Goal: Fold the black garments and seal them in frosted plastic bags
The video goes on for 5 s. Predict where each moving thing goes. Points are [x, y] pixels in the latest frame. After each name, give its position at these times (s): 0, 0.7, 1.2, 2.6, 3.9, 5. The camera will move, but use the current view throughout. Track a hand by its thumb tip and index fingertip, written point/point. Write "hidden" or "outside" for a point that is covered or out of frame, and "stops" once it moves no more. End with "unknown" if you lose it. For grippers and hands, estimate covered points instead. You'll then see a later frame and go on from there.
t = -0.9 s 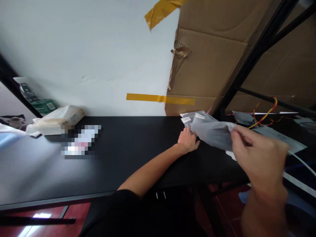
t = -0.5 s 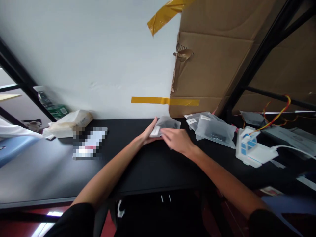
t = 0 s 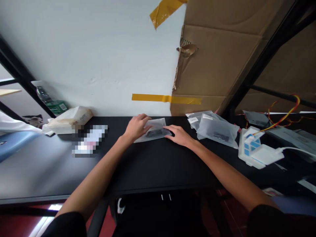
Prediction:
frosted plastic zip bag: [153, 130] [154, 124] [152, 124] [163, 133] [158, 127] [216, 122]
black garment: [155, 132] [154, 125] hidden [164, 130] [162, 145] [164, 137]
left hand: [154, 129]/[153, 123] [163, 139]/[164, 138] [163, 133]/[164, 133] [157, 124]/[155, 122] [149, 115]/[149, 121] [159, 131]/[160, 132]
right hand: [165, 136]/[161, 128] [165, 137]/[163, 137] [166, 132]/[163, 133] [165, 129]/[167, 128] [169, 132]/[169, 115] [171, 146]/[169, 143]

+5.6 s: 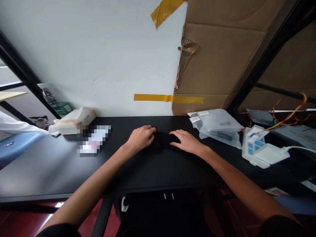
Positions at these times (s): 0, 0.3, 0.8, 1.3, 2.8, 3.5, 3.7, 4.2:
black garment: [163, 140] [156, 136] [163, 144] [162, 145] [166, 144] [153, 135] [170, 138] [150, 136]
left hand: [152, 135]/[155, 132] [128, 130]/[129, 130] [143, 158]/[142, 160] [145, 127]/[144, 128] [144, 148]/[145, 149] [138, 121]/[139, 125] [143, 125]/[143, 130] [138, 132]/[132, 134]
right hand: [172, 143]/[169, 135] [182, 139]/[180, 132] [193, 153]/[191, 150] [186, 122]/[181, 118] [193, 143]/[189, 143] [146, 153]/[151, 137] [147, 148]/[157, 151] [158, 149]/[161, 134]

